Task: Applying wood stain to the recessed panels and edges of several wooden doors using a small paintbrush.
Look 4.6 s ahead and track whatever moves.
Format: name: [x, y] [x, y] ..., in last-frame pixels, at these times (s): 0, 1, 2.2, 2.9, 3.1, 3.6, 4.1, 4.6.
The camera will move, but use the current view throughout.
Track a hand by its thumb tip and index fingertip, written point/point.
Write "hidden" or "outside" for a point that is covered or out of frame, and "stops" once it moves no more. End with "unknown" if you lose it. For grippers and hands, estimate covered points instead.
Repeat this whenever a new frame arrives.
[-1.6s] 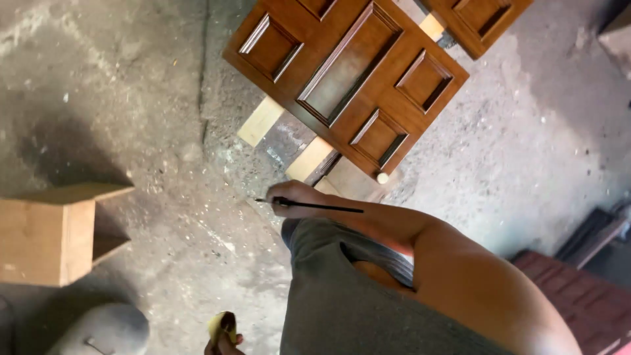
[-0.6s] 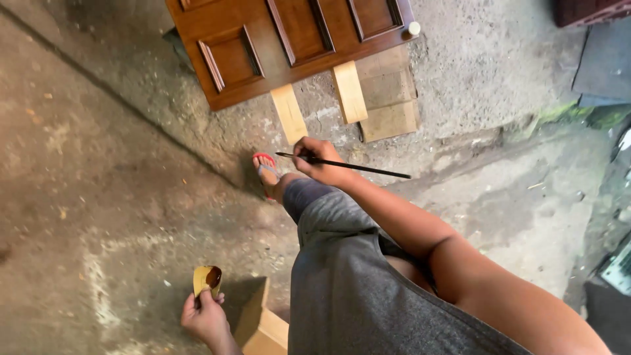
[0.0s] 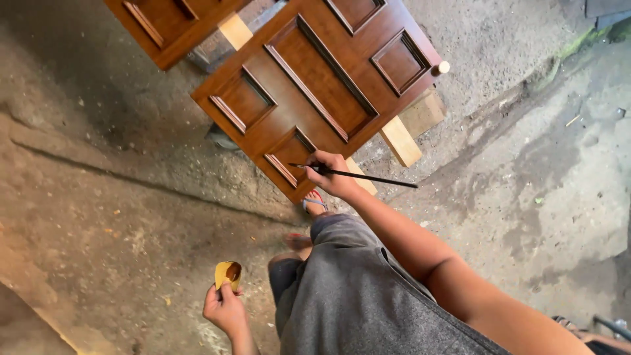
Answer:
long black paintbrush: [353, 176] [277, 122] [372, 16] [266, 120] [215, 146] [194, 188] [166, 143] [139, 126]
yellow sandpaper piece holding stain: [228, 275] [23, 120] hidden outside outside [3, 52] [54, 104] [73, 97]
left hand: [224, 283]/[229, 280] [13, 127]/[22, 128] unknown
right hand: [306, 169]/[309, 170] [238, 89]/[237, 92] outside [272, 78]/[275, 78] [236, 109]/[238, 107] [198, 138]/[199, 138] [185, 107]/[189, 108] [178, 98]/[184, 95]

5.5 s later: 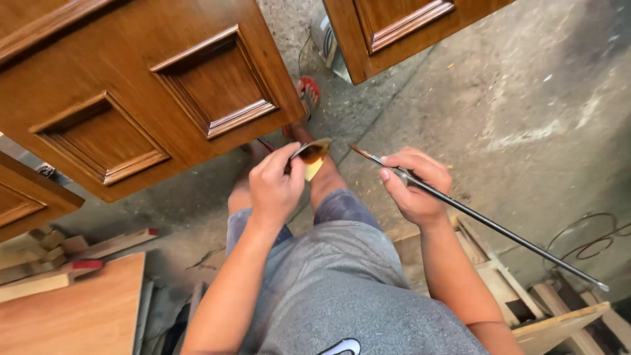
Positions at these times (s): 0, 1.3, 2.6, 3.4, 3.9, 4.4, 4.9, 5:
long black paintbrush: [473, 214] [458, 207] [459, 173] [375, 153] [363, 141] [357, 141] stops
yellow sandpaper piece holding stain: [313, 157] [339, 139] [341, 144] [317, 160] [311, 159] [305, 159] stops
left hand: [293, 156]/[300, 147] [318, 136]/[328, 129] [319, 137]/[330, 136] [298, 153]/[308, 151] [291, 152]/[302, 150] [286, 152]/[296, 151] stops
right hand: [381, 166]/[383, 163] [374, 157]/[376, 154] [404, 156]/[399, 155] [362, 100]/[360, 88] [357, 92]/[358, 84] stops

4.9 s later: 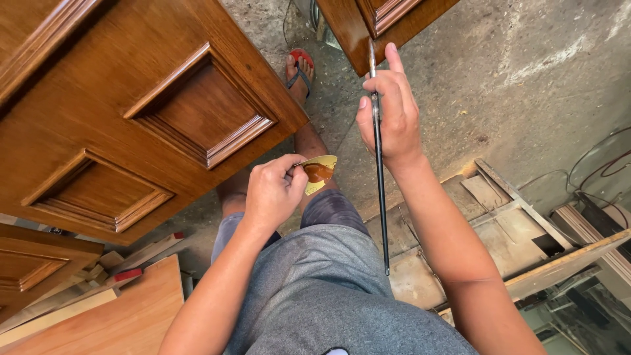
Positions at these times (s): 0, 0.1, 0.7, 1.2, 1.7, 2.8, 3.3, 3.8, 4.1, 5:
long black paintbrush: [379, 158] [378, 157] [388, 161] [519, 115] [513, 123] [511, 123] [513, 120] [513, 117] [518, 112] [338, 123]
yellow sandpaper piece holding stain: [317, 173] [317, 173] [319, 171] [331, 171] [340, 168] [340, 168] [341, 167] [341, 166] [341, 166] [328, 177]
left hand: [297, 169]/[306, 164] [296, 169]/[306, 164] [299, 168]/[308, 162] [310, 167]/[321, 163] [318, 167]/[329, 163] [319, 166]/[329, 161] [319, 164]/[329, 161] [320, 164]/[330, 161] [320, 164]/[330, 160] [315, 174]/[321, 170]
right hand: [368, 97]/[367, 88] [367, 96]/[366, 87] [376, 102]/[373, 95] [420, 74]/[421, 71] [407, 67]/[408, 63] [407, 66]/[406, 65] [409, 66]/[407, 68] [410, 70]/[409, 67] [419, 68]/[417, 66] [315, 52]/[325, 12]

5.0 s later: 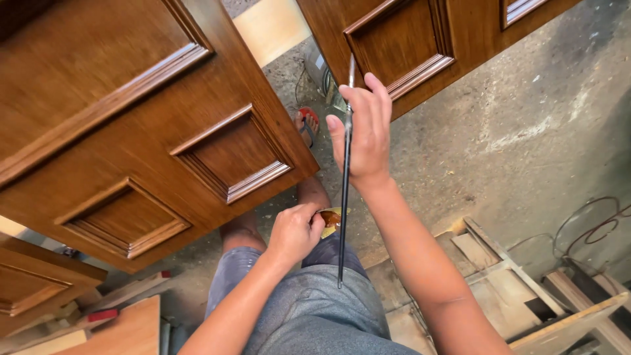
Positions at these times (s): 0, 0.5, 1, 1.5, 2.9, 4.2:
long black paintbrush: [346, 171] [330, 160] [331, 159] [331, 160] [344, 179] [352, 188]
right hand: [332, 115]/[341, 88] [315, 98]/[332, 71] [316, 99]/[333, 72] [315, 101]/[331, 74] [331, 119]/[344, 95] [341, 130]/[353, 109]

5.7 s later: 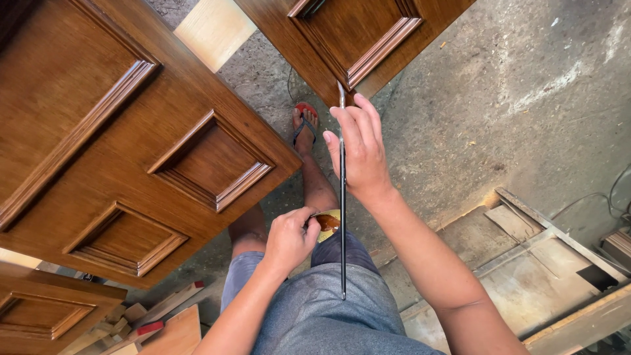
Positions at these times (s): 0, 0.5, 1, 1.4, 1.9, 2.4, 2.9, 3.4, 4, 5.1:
long black paintbrush: [343, 191] [345, 194] [347, 199] [425, 234] [528, 256] outside outside outside outside outside
yellow sandpaper piece holding stain: [326, 223] [326, 224] [328, 225] [329, 222] [339, 213] [384, 245] [428, 292] outside outside outside
left hand: [313, 219]/[320, 215] [312, 220]/[319, 216] [313, 221]/[319, 217] [313, 221]/[318, 215] [321, 220]/[328, 211] [360, 248]/[369, 238] [406, 298]/[416, 285] outside outside outside
right hand: [324, 132]/[332, 108] [328, 135]/[335, 113] [332, 142]/[339, 120] [378, 163]/[372, 142] [432, 202]/[428, 194] [536, 260]/[548, 257] [599, 333]/[609, 333] outside outside outside

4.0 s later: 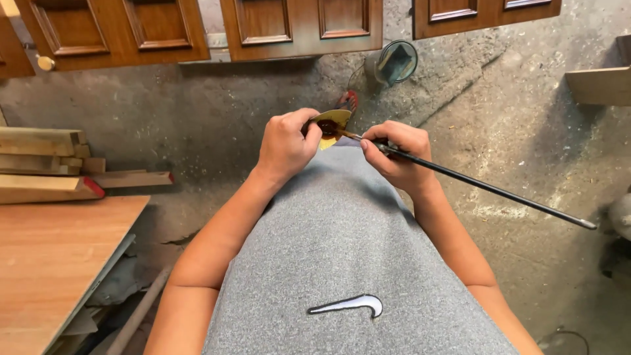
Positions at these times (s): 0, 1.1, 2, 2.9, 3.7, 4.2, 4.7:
long black paintbrush: [463, 178] [451, 176] [438, 178] [506, 72] outside outside outside
yellow sandpaper piece holding stain: [330, 127] [327, 141] [321, 138] [343, 68] [354, 43] [336, 18] [357, 26]
left hand: [312, 125]/[321, 122] [310, 139]/[317, 134] [304, 136]/[312, 133] [327, 63]/[336, 57] [339, 41]/[347, 32] [320, 9]/[327, 6] [343, 26]/[347, 19]
right hand: [359, 139]/[363, 142] [345, 141]/[352, 145] [355, 147]/[349, 146] [437, 46]/[437, 41] outside outside outside

